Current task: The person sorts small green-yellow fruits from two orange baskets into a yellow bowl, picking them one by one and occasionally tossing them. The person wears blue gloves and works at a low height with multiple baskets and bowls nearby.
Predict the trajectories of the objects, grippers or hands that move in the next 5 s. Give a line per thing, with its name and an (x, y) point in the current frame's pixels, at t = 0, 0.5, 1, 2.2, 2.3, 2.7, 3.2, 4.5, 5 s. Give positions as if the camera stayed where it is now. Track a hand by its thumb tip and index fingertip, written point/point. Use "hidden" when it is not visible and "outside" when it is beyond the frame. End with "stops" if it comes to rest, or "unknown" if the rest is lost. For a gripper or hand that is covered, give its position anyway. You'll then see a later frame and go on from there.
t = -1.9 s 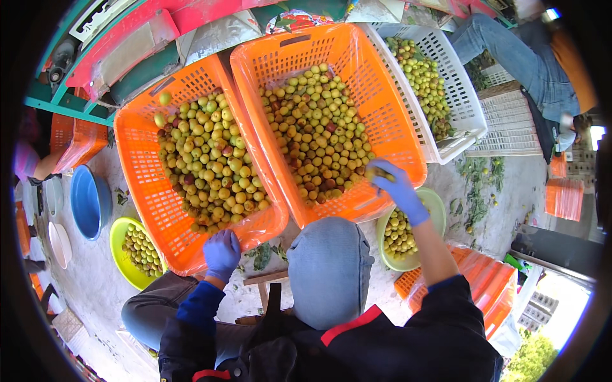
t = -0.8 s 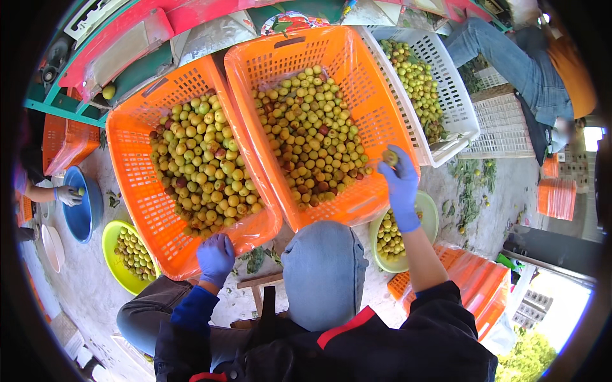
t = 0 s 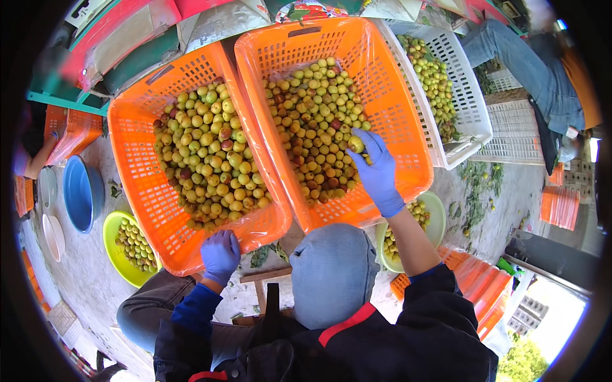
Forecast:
small green-yellow fruit: (356, 144) (361, 142) (240, 240) hidden hidden (182, 286) hidden hidden hidden
small green-yellow fruit: hidden hidden hidden hidden hidden (315, 125) (204, 337) hidden hidden
left hand: (233, 236)/(231, 238) (235, 235)/(232, 238) (220, 231)/(248, 225) (152, 272)/(161, 275) (155, 269)/(164, 272) (176, 268)/(193, 270) (174, 317)/(198, 303) (152, 199)/(152, 194) (186, 167)/(181, 156)
right hand: (347, 152)/(353, 130) (356, 146)/(356, 132) (245, 270)/(221, 239) (309, 118)/(297, 105) (309, 120)/(300, 109) (306, 133)/(307, 120) (209, 352)/(181, 336) (266, 148)/(266, 114) (269, 151)/(268, 118)

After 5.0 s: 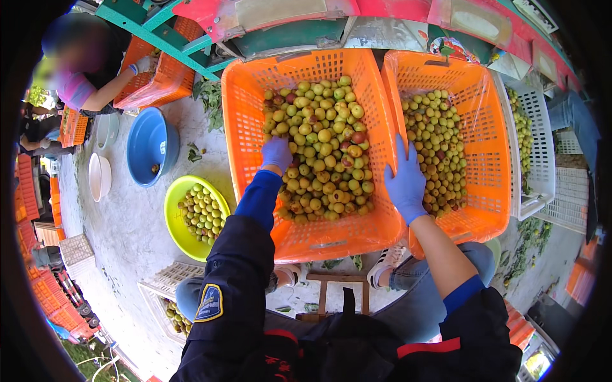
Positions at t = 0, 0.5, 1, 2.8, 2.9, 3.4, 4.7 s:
left hand: (289, 155)/(285, 142) (309, 137)/(305, 122) (302, 144)/(299, 136) (315, 188)/(316, 184) (314, 189)/(315, 185) (335, 107)/(343, 102) (349, 147)/(346, 136)

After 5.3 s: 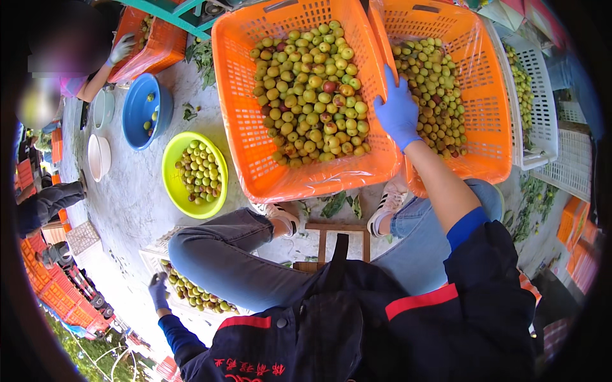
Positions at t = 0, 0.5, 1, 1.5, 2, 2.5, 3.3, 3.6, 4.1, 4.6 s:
handful of green-yellow fruits: hidden hidden hidden hidden hidden hidden hidden hidden (318, 84) (181, 165)
left hand: (159, 272)/(157, 272) (281, 154)/(279, 136) (286, 148)/(283, 136) (172, 265)/(161, 263) (291, 148)/(288, 138) (292, 98)/(286, 95) (320, 55)/(311, 57) (329, 63)/(317, 61) (320, 77)/(315, 85) (187, 161)/(179, 160)

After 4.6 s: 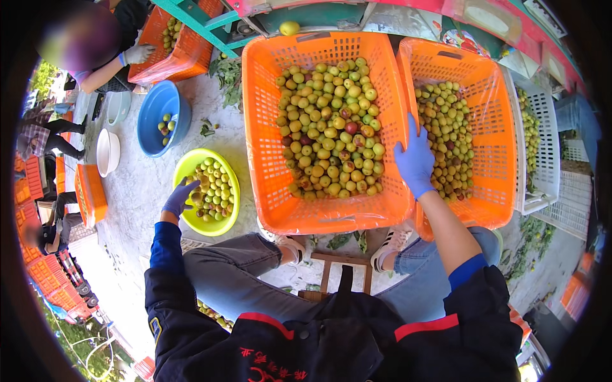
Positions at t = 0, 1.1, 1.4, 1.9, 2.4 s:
left hand: (199, 180)/(190, 177) (352, 162)/(354, 155) (352, 111)/(357, 104) (348, 115)/(369, 102) (304, 141)/(317, 115)

